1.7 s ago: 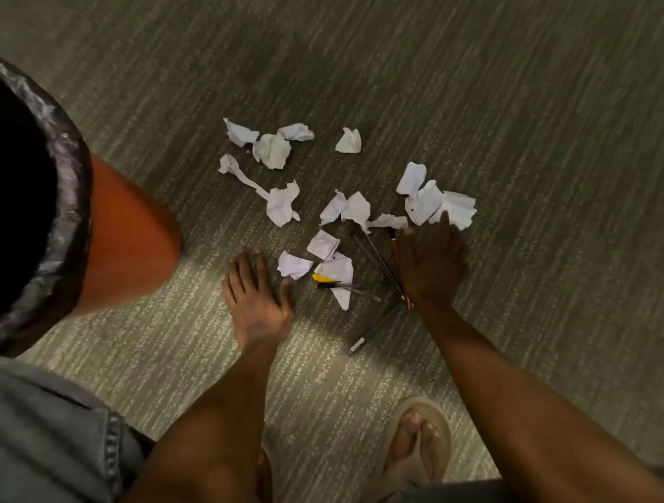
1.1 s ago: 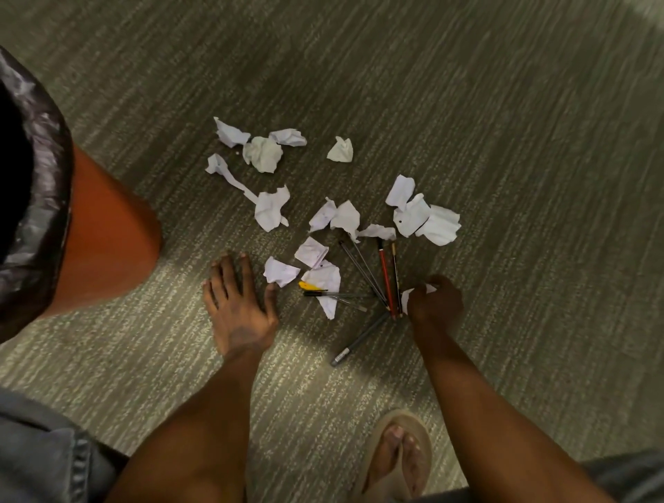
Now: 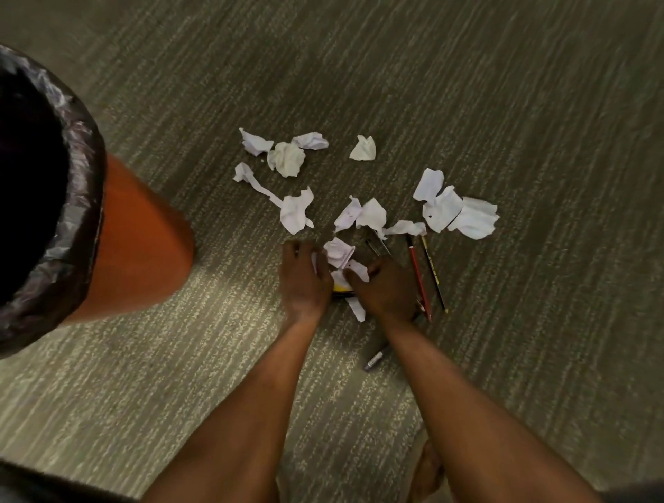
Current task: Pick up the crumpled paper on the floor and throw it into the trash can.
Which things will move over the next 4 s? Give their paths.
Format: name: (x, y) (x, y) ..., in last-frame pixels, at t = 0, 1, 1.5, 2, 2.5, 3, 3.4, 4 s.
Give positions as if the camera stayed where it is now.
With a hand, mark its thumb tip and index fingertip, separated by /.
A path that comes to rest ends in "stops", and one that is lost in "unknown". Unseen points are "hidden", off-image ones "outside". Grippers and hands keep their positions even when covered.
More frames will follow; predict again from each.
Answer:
crumpled white paper: (371, 216) (371, 216) (372, 215) (347, 127) outside hidden hidden hidden
folded white paper scrap: (338, 252) (356, 250) (359, 254) (325, 114) outside hidden hidden hidden
crumpled white paper: (315, 263) (334, 257) (343, 254) (322, 175) outside hidden hidden hidden
long creased white paper: (352, 283) (402, 276) (390, 234) (355, 185) (48, 93) hidden hidden hidden
crumpled white paper: hidden hidden hidden (351, 168) (4, 50) hidden hidden hidden
left hand: (318, 256)/(317, 254) (338, 236)/(340, 233) (359, 244)/(346, 249) (314, 94)/(322, 134) outside outside outside (293, 195)/(277, 175)
right hand: (347, 268)/(365, 279) (408, 235)/(400, 241) (374, 228)/(379, 221) (340, 127)/(322, 124) outside outside outside (333, 185)/(329, 176)

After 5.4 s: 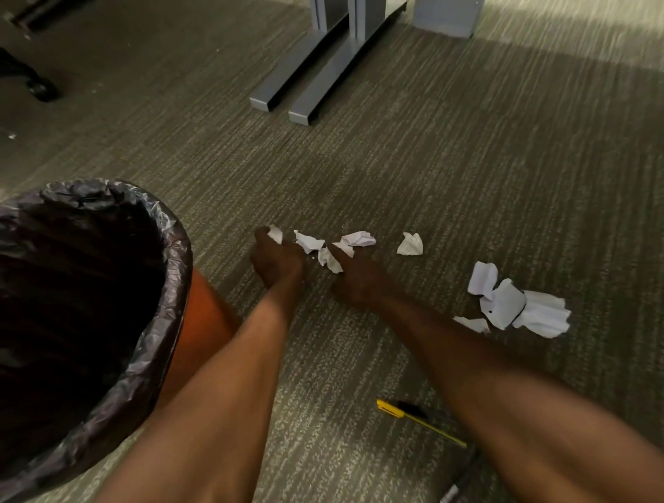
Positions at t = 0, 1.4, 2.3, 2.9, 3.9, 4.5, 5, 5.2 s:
crumpled white paper: (308, 242) (338, 292) (113, 200) hidden hidden hidden hidden hidden
crumpled cream paper ball: (334, 256) (378, 278) (122, 188) hidden hidden hidden hidden hidden
twisted white paper strip: (274, 234) (341, 297) (139, 209) hidden hidden hidden hidden hidden
crumpled white paper: (274, 234) (343, 299) (120, 209) hidden hidden hidden hidden hidden
narrow crumpled white paper: hidden (397, 279) (156, 214) hidden hidden hidden hidden hidden
narrow white paper scrap: (472, 325) (472, 325) (472, 325) (472, 325) hidden (451, 300) (513, 294) (529, 310)
large creased white paper: (544, 314) (544, 314) (544, 314) (544, 314) (544, 314) (544, 314) (544, 276) (538, 287)
left hand: (281, 239)/(269, 228) (347, 301)/(342, 294) (84, 191)/(98, 184) (39, 308)/outside (384, 317)/(370, 277) (383, 262)/(372, 227) (381, 253)/(379, 243) (391, 246)/(378, 239)
right hand: (328, 284)/(329, 239) (376, 279)/(378, 266) (125, 169)/(115, 175) (10, 209)/(46, 245) (420, 305)/(431, 277) (454, 303)/(456, 302) (526, 278)/(530, 276) (550, 282)/(551, 273)

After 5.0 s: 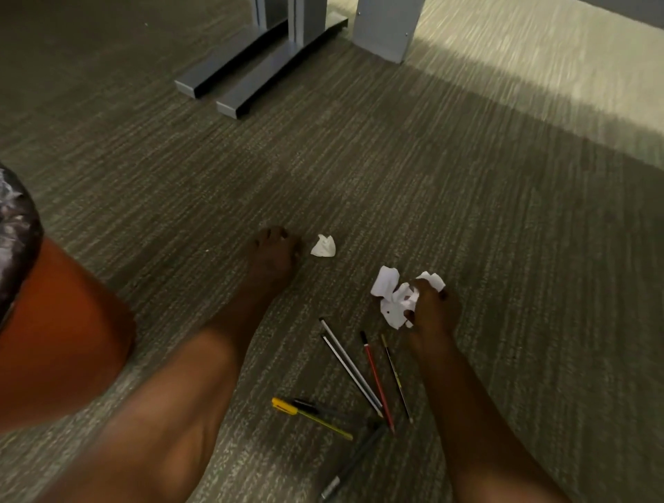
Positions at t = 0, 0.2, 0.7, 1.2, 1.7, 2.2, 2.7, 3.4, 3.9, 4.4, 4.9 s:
small crumpled white paper: (280, 236) (282, 237) (285, 239) (315, 225) (319, 239) (324, 257) outside hidden hidden hidden hidden
small crumpled cream paper: (324, 247) (324, 247) (324, 247) (326, 245) (342, 261) (331, 259) (9, 147) hidden hidden hidden hidden
narrow white paper scrap: (408, 297) (422, 312) hidden hidden hidden (340, 281) outside hidden hidden hidden hidden
white paper scrap: (385, 281) (385, 281) (388, 279) (384, 273) (363, 276) (342, 282) outside hidden hidden hidden hidden
large creased white paper: (433, 281) (429, 291) (433, 315) stops
left hand: (295, 253)/(295, 243) (305, 246)/(294, 239) (283, 244)/(280, 239) (314, 231)/(314, 224) (345, 265)/(337, 252) (332, 267)/(330, 266) outside/(25, 81) outside outside/(5, 128) (304, 296)/(294, 268) (379, 318)/(381, 282)
right hand: (416, 282)/(420, 280) (435, 286)/(439, 278) (377, 284)/(391, 277) (386, 284)/(384, 276) (364, 291)/(362, 271) (338, 268)/(345, 255) (173, 106)/(80, 115) outside (116, 161)/(84, 177) (335, 266)/(323, 273) (414, 329)/(440, 313)

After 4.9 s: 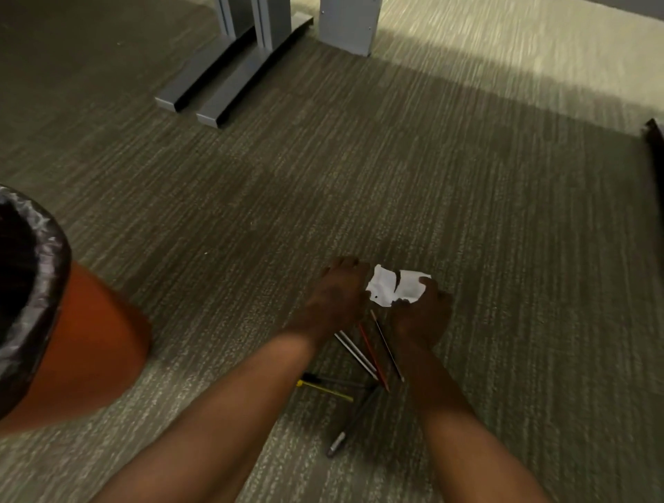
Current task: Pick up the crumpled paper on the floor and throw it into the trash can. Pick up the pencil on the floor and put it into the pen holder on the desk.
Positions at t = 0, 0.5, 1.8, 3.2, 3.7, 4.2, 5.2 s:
creased white paper with dot: (382, 285) (385, 276) (240, 214) outside (4, 331) stops
large creased white paper: (412, 286) (412, 286) (275, 195) (3, 280) (16, 322) stops
pair of black and silver striped pencils: (356, 354) (356, 354) (356, 354) (356, 354) (356, 354) (356, 354) (334, 330)
left hand: (364, 295)/(364, 263) (391, 307)/(408, 276) (239, 193)/(250, 183) outside outside (270, 318)/(277, 273) (289, 362)/(291, 329)
right hand: (397, 301)/(419, 285) (424, 297)/(453, 283) (281, 209)/(292, 181) outside (97, 253)/(90, 250) (294, 319)/(288, 315) (356, 336)/(351, 335)

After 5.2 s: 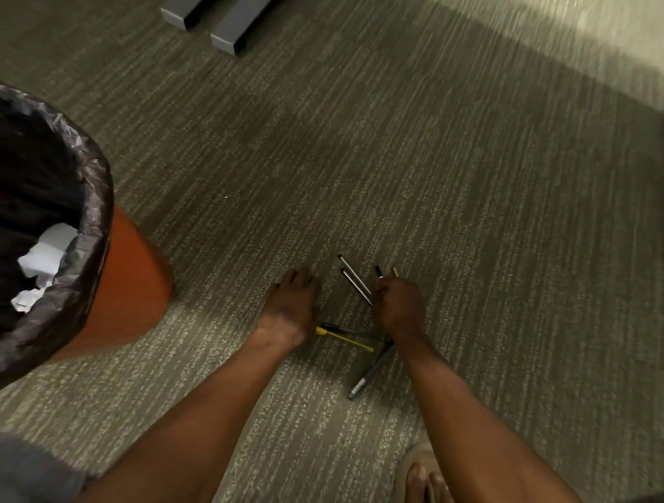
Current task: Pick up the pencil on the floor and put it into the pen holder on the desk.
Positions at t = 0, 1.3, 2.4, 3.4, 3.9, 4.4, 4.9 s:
pair of black and silver striped pencils: (359, 284) (439, 284) (413, 297) (389, 268) (403, 262) (455, 218) hidden
red pencil: (380, 274) (380, 274) (380, 274) (393, 278) (399, 262) (458, 201) hidden
black and yellow pencil: (395, 273) (395, 273) (403, 284) (389, 274) (380, 264) (412, 217) (587, 65)
left hand: (313, 312)/(315, 281) (305, 302)/(315, 279) (308, 301)/(316, 278) (307, 301)/(316, 279) (350, 238)/(364, 264) (385, 238)/(394, 245) (436, 189)/(457, 220)
right hand: (380, 292)/(374, 291) (424, 297)/(428, 285) (402, 298)/(411, 295) (384, 275)/(388, 281) (370, 250)/(369, 241) (382, 210)/(385, 201) (447, 145)/(469, 130)

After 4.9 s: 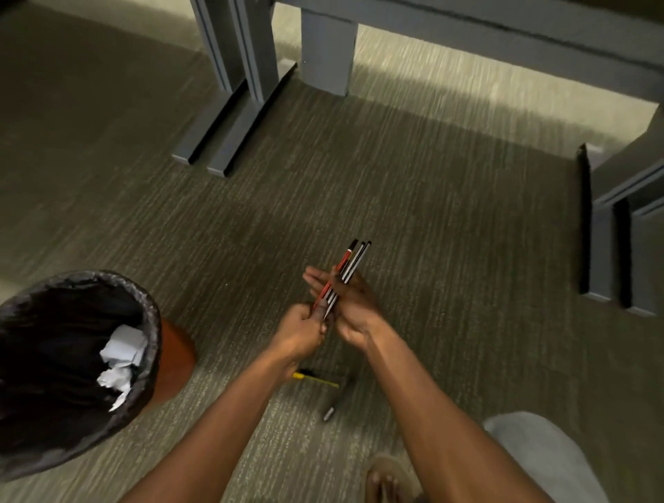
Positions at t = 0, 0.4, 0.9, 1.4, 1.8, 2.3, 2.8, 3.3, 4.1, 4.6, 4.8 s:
pair of black and silver striped pencils: (347, 278) (341, 126) hidden hidden hidden hidden hidden outside outside outside outside
red pencil: (338, 271) (306, 88) hidden hidden hidden hidden hidden hidden hidden hidden hidden
black and yellow pencil: (341, 275) (324, 109) hidden hidden hidden hidden hidden hidden hidden outside outside
left hand: (323, 301)/(331, 320) (241, 170)/(238, 232) unknown
right hand: (326, 278)/(329, 276) (478, 23)/(518, 55) unknown

